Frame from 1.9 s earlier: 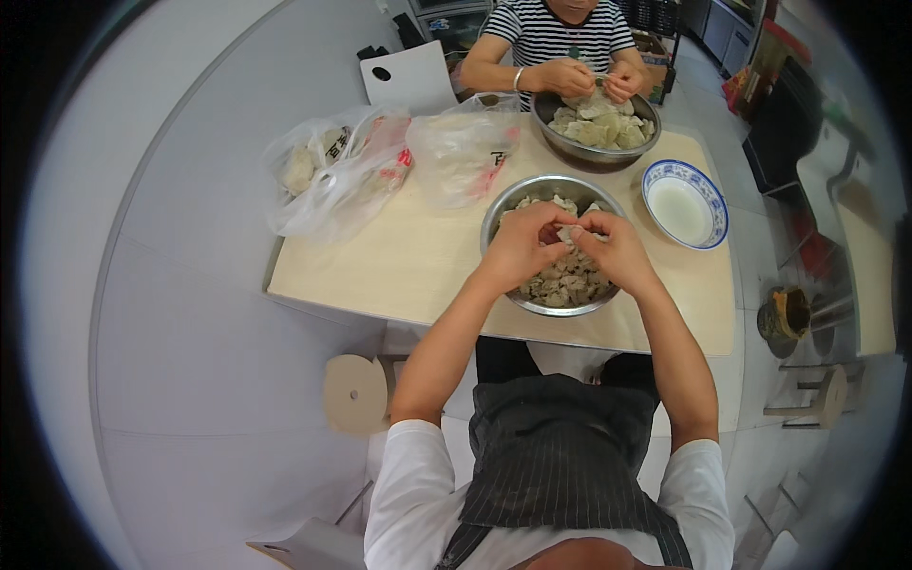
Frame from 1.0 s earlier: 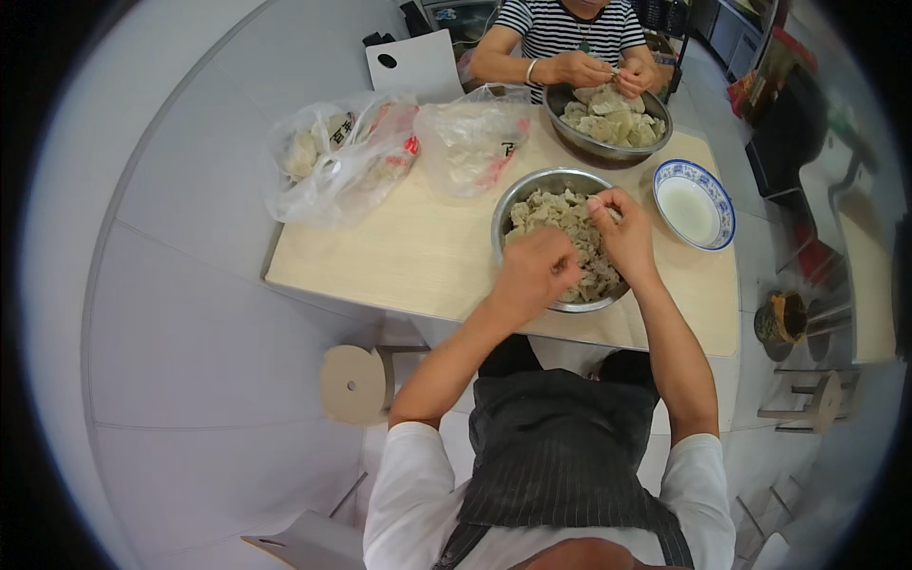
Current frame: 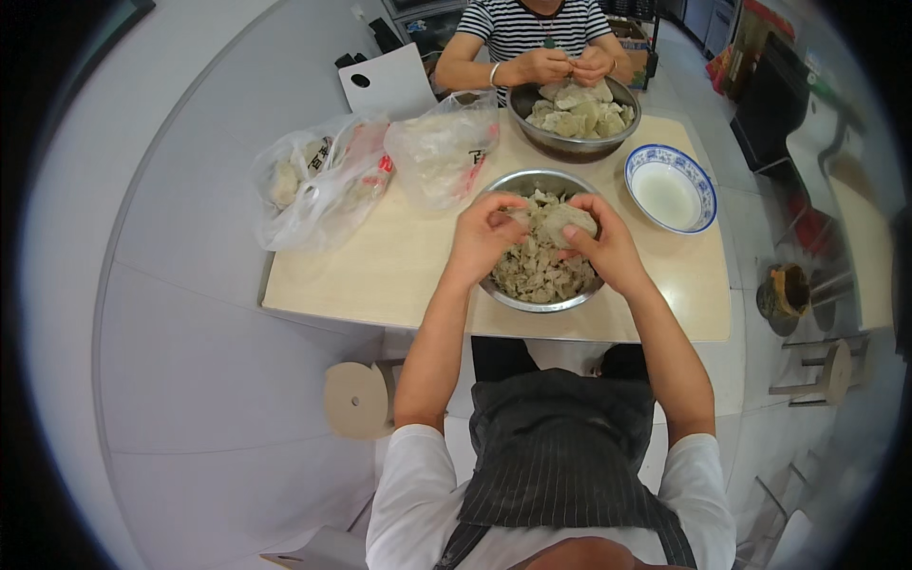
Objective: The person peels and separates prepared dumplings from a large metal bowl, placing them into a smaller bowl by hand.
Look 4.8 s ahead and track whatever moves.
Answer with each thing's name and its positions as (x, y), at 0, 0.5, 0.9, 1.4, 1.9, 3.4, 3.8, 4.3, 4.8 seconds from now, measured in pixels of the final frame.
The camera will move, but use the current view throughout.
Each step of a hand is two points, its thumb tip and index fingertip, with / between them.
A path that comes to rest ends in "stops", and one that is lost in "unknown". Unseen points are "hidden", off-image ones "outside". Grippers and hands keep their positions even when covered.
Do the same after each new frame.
pale dumpling dough piece: (570, 224) (564, 234) (557, 229) (550, 219) (550, 236) (569, 232) (561, 233) (551, 234) (557, 226)
left hand: (526, 220)/(525, 206) (516, 214)/(511, 212) (543, 236)/(537, 228) (537, 231)/(531, 221) (515, 215)/(511, 211) (515, 229)/(506, 223) (546, 241)/(533, 231) (539, 238)/(530, 232) (548, 242)/(536, 231)
right hand: (565, 227)/(567, 206) (557, 236)/(555, 220) (556, 234)/(548, 212) (553, 219)/(559, 200) (555, 237)/(554, 217) (567, 231)/(561, 215) (547, 243)/(546, 226) (551, 239)/(539, 216) (552, 231)/(552, 210)

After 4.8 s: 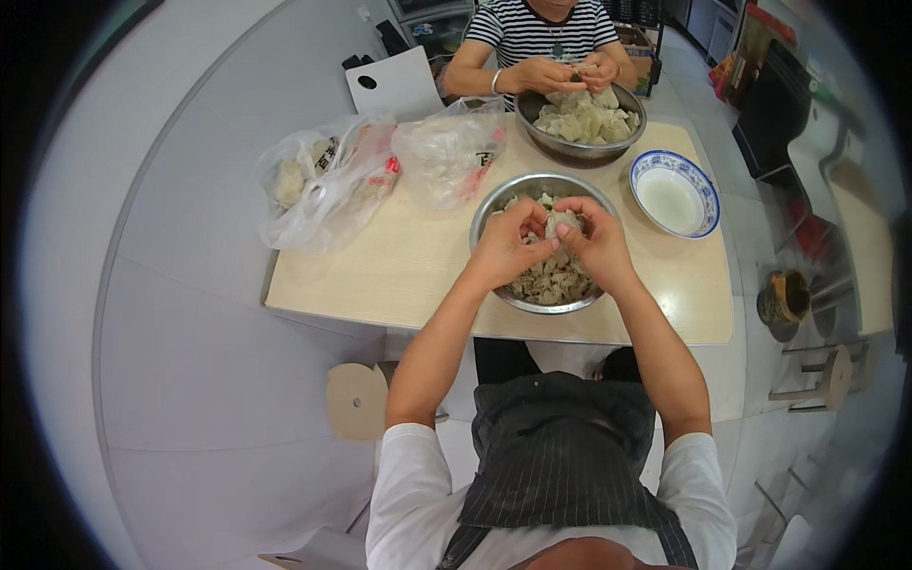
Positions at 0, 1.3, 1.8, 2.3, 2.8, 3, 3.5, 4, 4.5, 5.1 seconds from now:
pale dumpling dough piece: (563, 227) (577, 217) (567, 227) (560, 228) (579, 199) (577, 203) (568, 228) (561, 235) (562, 238) (563, 243)
left hand: (554, 242)/(543, 232) (541, 235)/(535, 227) (547, 239)/(536, 241) (549, 244)/(535, 237) (535, 231)/(521, 232) (535, 231)/(522, 226) (553, 240)/(541, 237) (547, 243)/(546, 226) (546, 249)/(547, 235) (555, 246)/(551, 234)
right hand: (558, 232)/(558, 211) (573, 220)/(581, 201) (561, 218)/(561, 214) (554, 241)/(550, 219) (564, 204)/(567, 193) (570, 202)/(573, 189) (551, 229)/(553, 228) (556, 240)/(550, 222) (554, 241)/(550, 229) (566, 243)/(558, 232)

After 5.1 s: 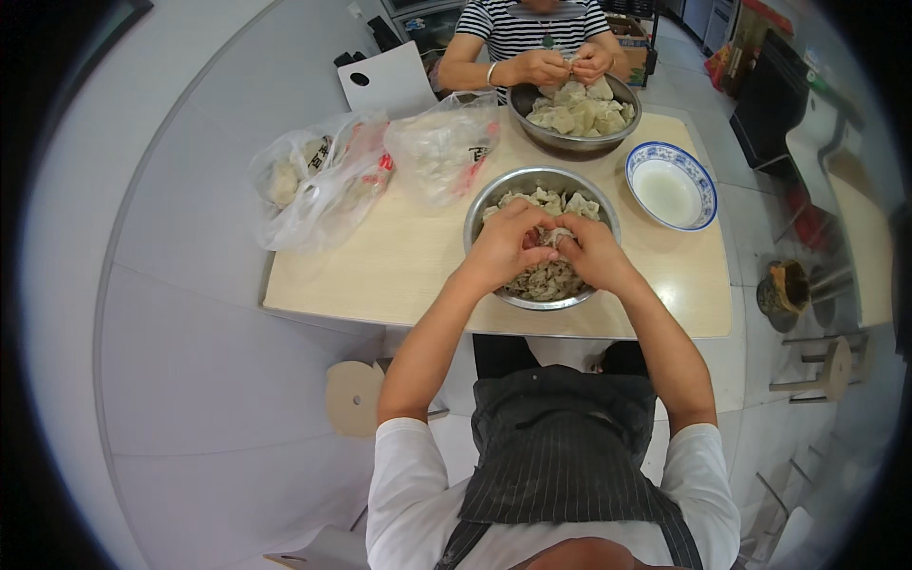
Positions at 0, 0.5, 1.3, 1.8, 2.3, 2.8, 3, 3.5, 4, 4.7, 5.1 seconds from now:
pale dumpling dough piece: (557, 239) (569, 256) (546, 231) (556, 234) (567, 230) (554, 232) (566, 230) (579, 217) (554, 227) stops
left hand: (548, 243)/(544, 230) (513, 222)/(513, 216) (536, 233)/(536, 226) (542, 238)/(546, 222) (523, 223)/(526, 205) (528, 220)/(526, 217) (530, 222)/(528, 218) (517, 222)/(514, 216) (544, 231)/(539, 230) (534, 227)/(530, 223) (539, 234)/(533, 228)
right hand: (560, 239)/(552, 228) (558, 241)/(562, 241) (544, 236)/(550, 234) (546, 249)/(554, 210) (558, 245)/(562, 218) (551, 242)/(560, 223) (558, 241)/(568, 224) (564, 232)/(571, 214) (553, 236)/(548, 220) (554, 234)/(554, 216) (550, 237)/(544, 214)

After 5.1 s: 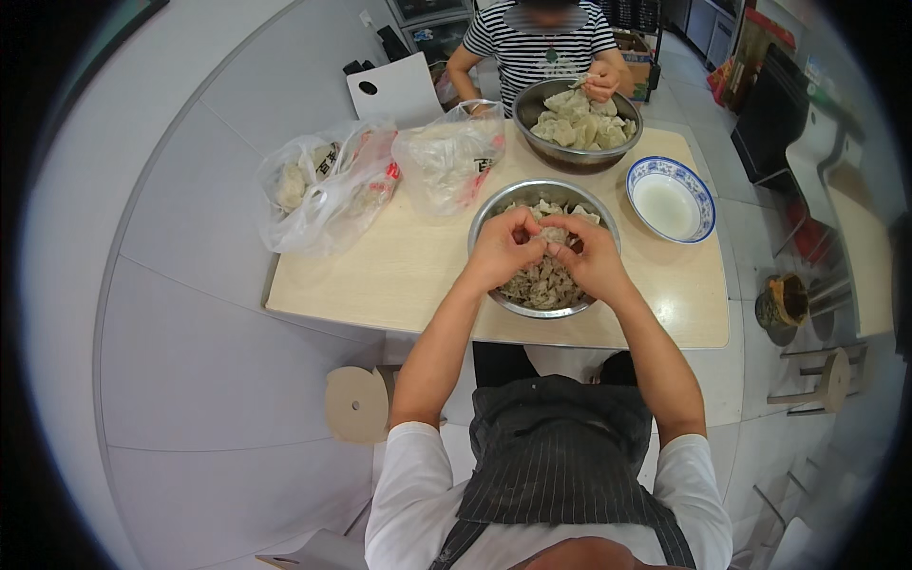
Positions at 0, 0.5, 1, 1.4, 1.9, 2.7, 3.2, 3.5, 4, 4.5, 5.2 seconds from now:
pale dumpling dough piece: (554, 237) (553, 232) (550, 237) (555, 229) (573, 211) (553, 233) (555, 226) (563, 233) (547, 241) (552, 252) (561, 255)
left hand: (542, 243)/(537, 237) (533, 236)/(531, 233) (539, 250)/(538, 238) (548, 238)/(537, 238) (521, 243)/(514, 240) (537, 234)/(534, 231) (535, 230)/(535, 227) (511, 238)/(519, 219) (544, 246)/(541, 234) (543, 269)/(539, 262) (518, 247)/(513, 238)
right hand: (553, 246)/(547, 224) (563, 224)/(560, 217) (555, 241)/(545, 222) (557, 222)/(554, 220) (576, 204)/(578, 198) (548, 235)/(549, 229) (549, 226)/(552, 232) (554, 240)/(550, 228) (548, 253)/(556, 235) (554, 260)/(559, 251) (557, 260)/(562, 248)

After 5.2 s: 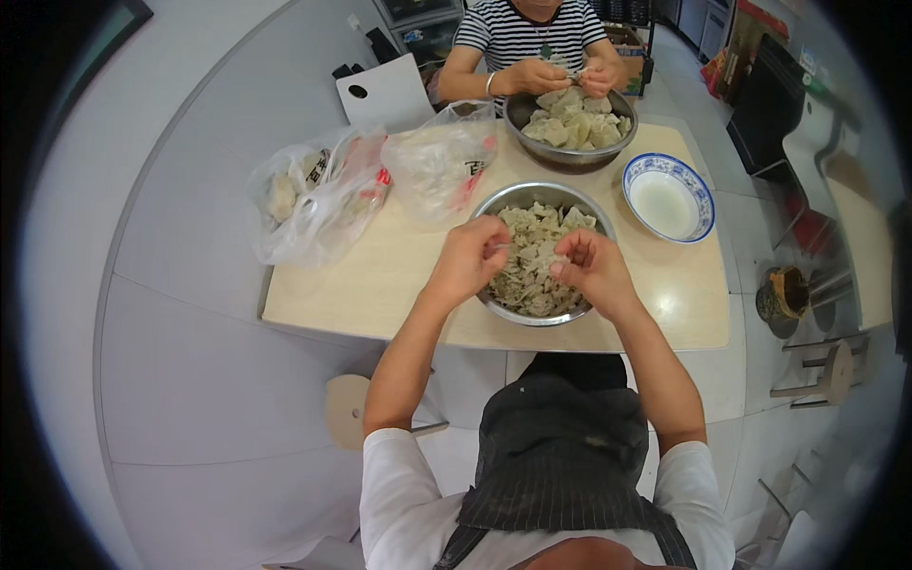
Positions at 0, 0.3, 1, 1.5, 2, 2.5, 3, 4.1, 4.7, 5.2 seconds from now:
pale dumpling dough piece: (556, 261) (533, 254) (539, 232) hidden hidden hidden hidden hidden hidden hidden
small crumpled dough piece: hidden hidden hidden hidden hidden hidden (591, 232) (549, 226) (560, 228) (576, 237)
large folded dumpling dough piece: hidden hidden hidden hidden hidden hidden (526, 220) (508, 274) stops
left hand: (512, 253)/(506, 245) (528, 258)/(521, 250) (529, 238)/(523, 232) (521, 271)/(534, 233) (516, 247)/(520, 221) (516, 243)/(524, 222) (532, 234)/(527, 200) (537, 236)/(536, 225) (534, 234)/(538, 209) (530, 219)/(530, 207)
right hand: (552, 267)/(557, 254) (535, 259)/(540, 247) (543, 239)/(548, 230) (592, 242)/(569, 220) (589, 251)/(574, 231) (599, 249)/(586, 232) (573, 241)/(579, 227) (555, 234)/(557, 225) (560, 232)/(558, 228) (564, 237)/(565, 225)

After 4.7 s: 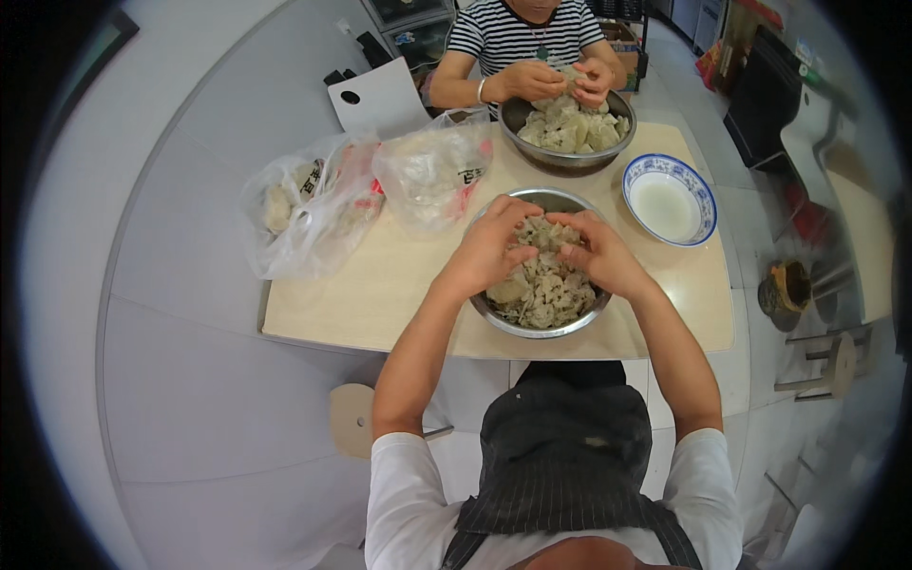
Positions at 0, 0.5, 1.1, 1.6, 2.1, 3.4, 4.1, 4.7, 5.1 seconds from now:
small crumpled dough piece: (559, 237) (575, 245) (544, 236) (561, 238) hidden hidden hidden hidden hidden
large folded dumpling dough piece: (507, 288) (507, 288) (507, 288) (507, 288) (504, 283) (544, 241) (536, 243) (564, 246) (548, 251)
left hand: (532, 243)/(536, 217) (528, 228)/(527, 215) (536, 244)/(542, 234) (549, 240)/(546, 230) (506, 302)/(512, 267) (533, 261)/(527, 251) (525, 244)/(522, 224) (522, 233)/(516, 229) (526, 253)/(522, 245)
right hand: (559, 240)/(557, 235) (563, 245)/(564, 233) (573, 230)/(574, 225) (564, 240)/(569, 230) (566, 261)/(555, 247) (563, 201)/(550, 205) (547, 267)/(553, 227) (555, 247)/(557, 225) (548, 255)/(547, 232)

